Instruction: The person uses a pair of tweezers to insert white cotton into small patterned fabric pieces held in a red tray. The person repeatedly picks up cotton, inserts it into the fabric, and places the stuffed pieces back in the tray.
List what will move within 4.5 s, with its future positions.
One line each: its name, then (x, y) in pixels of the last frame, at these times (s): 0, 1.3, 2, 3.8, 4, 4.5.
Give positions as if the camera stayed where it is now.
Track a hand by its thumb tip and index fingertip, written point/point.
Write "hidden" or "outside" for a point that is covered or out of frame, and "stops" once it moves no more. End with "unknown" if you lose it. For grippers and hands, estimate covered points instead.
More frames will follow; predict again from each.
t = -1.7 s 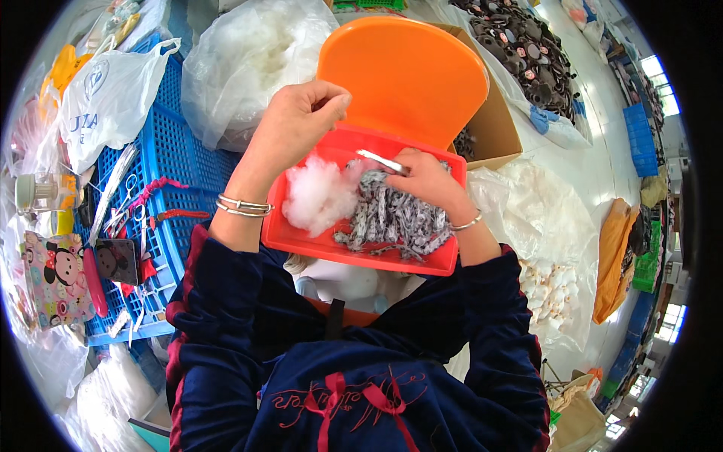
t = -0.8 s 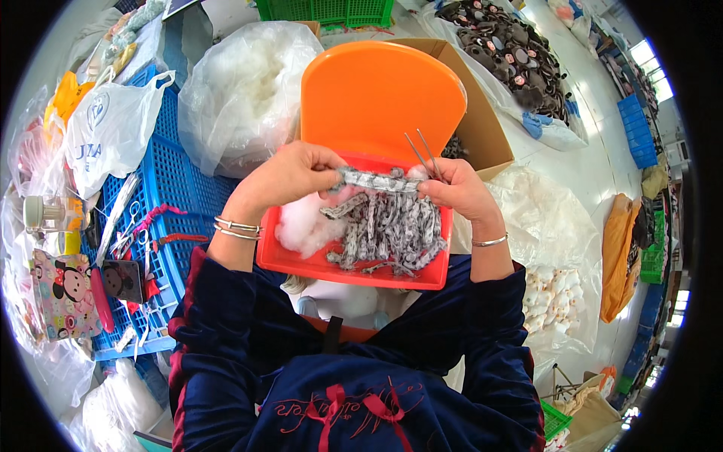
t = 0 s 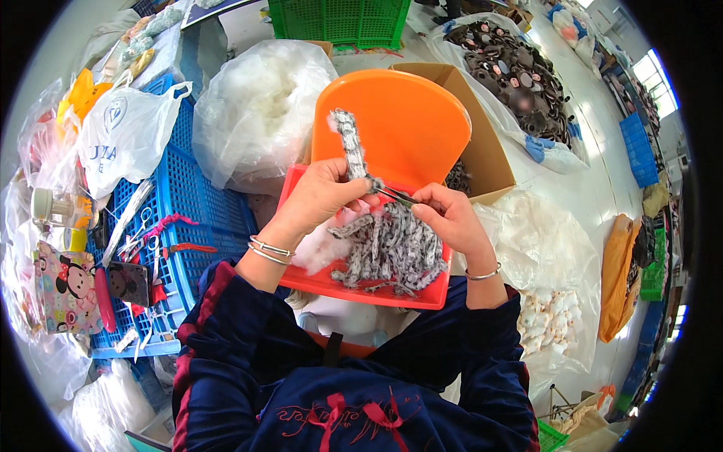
metal tweezers: (398, 197) (400, 200) (405, 201) (387, 188) stops
left hand: (369, 183)/(373, 183) (366, 189)/(375, 186) (368, 188)/(375, 192) (363, 167)/(369, 173) (359, 174)/(360, 173) (356, 178)/(356, 181)
right hand: (415, 209)/(416, 205) (418, 210)/(420, 210) (422, 210)/(425, 212) (398, 201)/(398, 204) (400, 203)/(401, 206) (401, 206)/(403, 209)

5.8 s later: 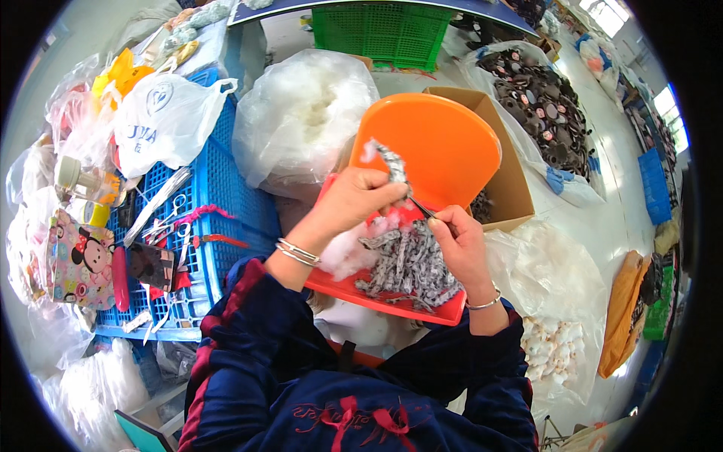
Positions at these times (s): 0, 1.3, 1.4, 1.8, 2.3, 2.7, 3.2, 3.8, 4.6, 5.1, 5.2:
metal tweezers: (421, 208) (421, 214) (422, 215) (423, 221) (420, 212) (414, 200) (417, 199) (422, 197) (407, 249) (376, 220) (373, 222)
grey striped fabric tube: (395, 167) (386, 161) (386, 161) (394, 180) (402, 168) (396, 149) (400, 146) (391, 146) (328, 116) (342, 123) (337, 123)
left hand: (402, 189)/(396, 203) (391, 199)/(393, 199) (391, 199)/(390, 201) (402, 203)/(393, 214) (417, 201)/(415, 213) (400, 177)/(397, 192) (408, 176)/(407, 192) (409, 180)/(406, 195) (355, 127)/(353, 144) (364, 137)/(361, 152) (363, 136)/(360, 152)
right hand: (431, 222)/(434, 226) (435, 228)/(440, 229) (435, 229)/(441, 230) (436, 232)/(442, 234) (423, 218)/(421, 224) (423, 214)/(421, 219) (424, 212)/(421, 219) (428, 210)/(425, 212) (412, 257)/(419, 255) (371, 243)/(389, 215) (369, 247)/(388, 220)

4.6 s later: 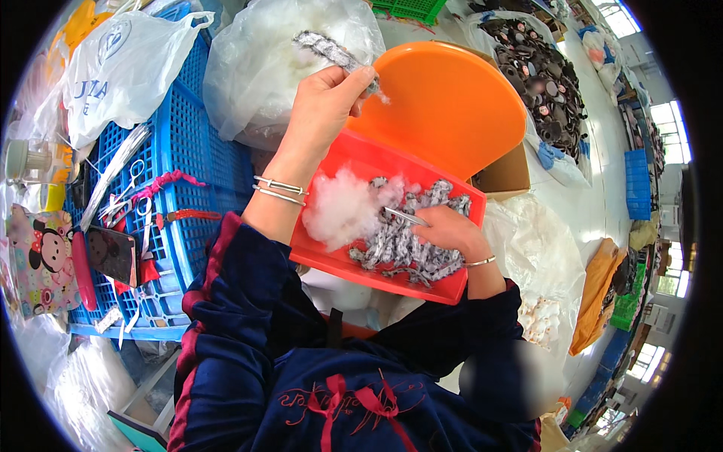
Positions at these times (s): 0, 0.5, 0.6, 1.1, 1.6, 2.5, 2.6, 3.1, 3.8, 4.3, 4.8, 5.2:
metal tweezers: (406, 216) (372, 181) (369, 183) (363, 213) (437, 159) (461, 150) (464, 149) (470, 144) (450, 171) (440, 177) (436, 175) (436, 160)
grey striped fabric tube: (336, 55) (352, 65) (346, 65) (354, 66) (396, 123) (407, 129) (399, 116) (400, 119) (384, 106) (386, 100) (408, 120) (367, 89)
large white cotton wad: (341, 209) (341, 209) (341, 209) (332, 223) (397, 190) (411, 232) stops
small white cotton tuft: hidden hidden hidden hidden hidden (435, 176) (431, 166) (427, 160) (425, 158) (418, 167) (427, 179) (420, 145)
left hand: (371, 72)/(364, 92) (380, 86)/(372, 104) (378, 85)/(371, 103) (383, 89)/(374, 107) (409, 164)/(399, 171) (421, 170)/(413, 177) (416, 157)/(406, 167) (404, 158)/(391, 164) (401, 141)/(401, 142) (411, 134)/(408, 147) (426, 155)/(427, 165) (398, 120)/(402, 123)
right hand: (412, 226)/(418, 224) (367, 208)/(387, 176) (365, 212)/(385, 181) (369, 226)/(367, 215) (421, 191)/(414, 173) (441, 176)/(439, 165) (440, 178)/(437, 167) (471, 169)/(467, 164) (452, 180)/(455, 178) (443, 185)/(447, 184) (435, 182)/(434, 189) (446, 181)/(449, 181)

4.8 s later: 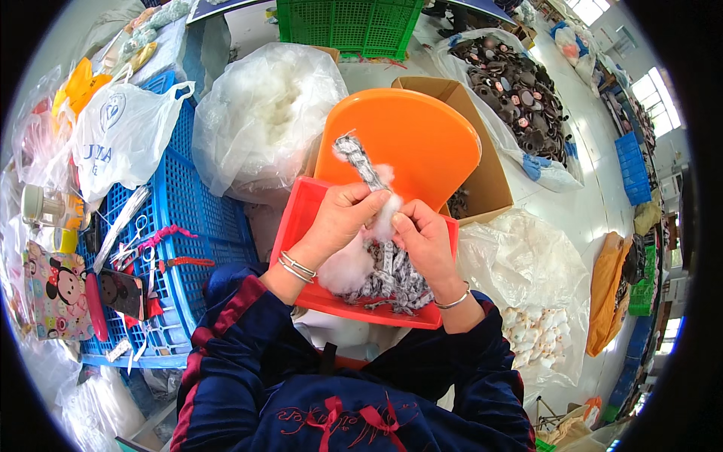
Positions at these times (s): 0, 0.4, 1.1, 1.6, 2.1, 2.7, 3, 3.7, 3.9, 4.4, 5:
metal tweezers: (396, 210) (396, 197) (402, 206) (401, 207) (398, 205) (398, 206) (407, 207) (422, 196) (457, 181) (403, 214) (455, 191)
grey striped fabric tube: (363, 165) (325, 142) (358, 166) (370, 179) (372, 186) (376, 190) (358, 173) (378, 190) (381, 202) (389, 218) (403, 216)
small white cotton tuft: (385, 216) (375, 186) (389, 217) (387, 222) (383, 222) (384, 224) (379, 202) (395, 229) (396, 241) stops
left hand: (382, 194)/(386, 202) (354, 166)/(360, 168) (383, 188)/(387, 199) (386, 190)/(389, 201) (382, 190)/(383, 203) (384, 189)/(386, 202) (362, 166)/(366, 183) (376, 183)/(379, 196) (389, 197)/(390, 210) (393, 231)/(392, 237) (373, 232)/(375, 235)
right hand: (395, 217)/(396, 224) (408, 215)/(411, 214) (400, 213)/(402, 215) (397, 215)/(397, 217) (395, 216)/(396, 217) (394, 215)/(393, 216) (403, 215)/(408, 210) (395, 217)/(395, 207) (419, 200)/(419, 182) (400, 224)/(398, 215) (441, 207)/(443, 204)

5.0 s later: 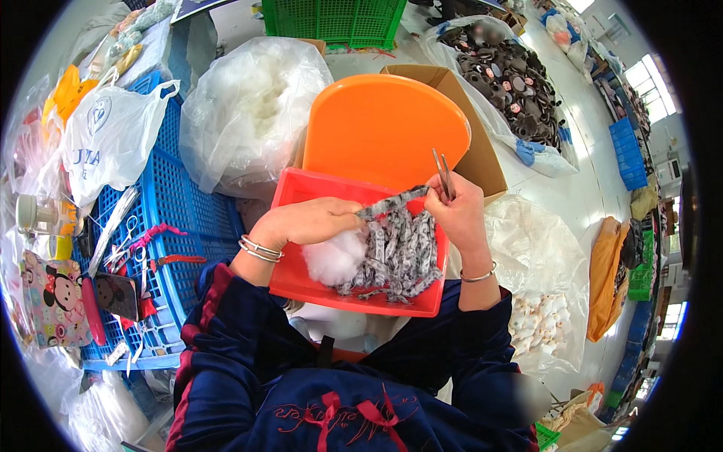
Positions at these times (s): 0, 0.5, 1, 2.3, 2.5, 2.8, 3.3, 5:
metal tweezers: (444, 176) (460, 170) (476, 163) (443, 171) (446, 176) (464, 167) (475, 166) (409, 183)
grey striped fabric tube: (392, 203) (435, 186) (420, 188) (413, 180) (418, 182) (418, 183) (414, 187) hidden
left hand: (361, 221)/(364, 224) (363, 243)/(354, 249) (389, 212)/(387, 199) (392, 218)/(388, 204) (382, 201)/(382, 199) (377, 198)/(376, 194) (375, 206)/(373, 199) (369, 240)/(370, 221)
right hand: (430, 193)/(433, 190) (468, 174)/(468, 173) (452, 175)/(450, 171) (403, 185)/(406, 196) (412, 180)/(412, 192) (423, 177)/(422, 184) (435, 177)/(433, 177) (392, 210)/(392, 192)

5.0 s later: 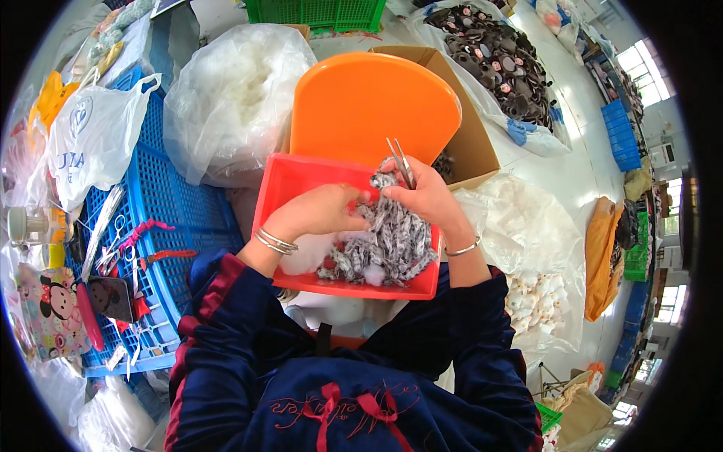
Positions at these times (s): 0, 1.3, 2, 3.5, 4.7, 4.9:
metal tweezers: (401, 163) (385, 171) (431, 162) (447, 140) (383, 155) (377, 163)
grey striped fabric tube: (384, 184) (370, 179) (365, 163) (399, 184) (350, 139) (339, 133)
left hand: (363, 223)/(363, 204) (358, 176)/(354, 177) (320, 142)/(323, 151) (381, 212)/(379, 230) (360, 167)/(364, 169) (351, 157)/(357, 158)
right hand: (385, 192)/(383, 172) (372, 192)/(368, 190) (406, 186)/(404, 185) (418, 148)/(415, 156) (387, 175)/(389, 182) (390, 180)/(390, 181)

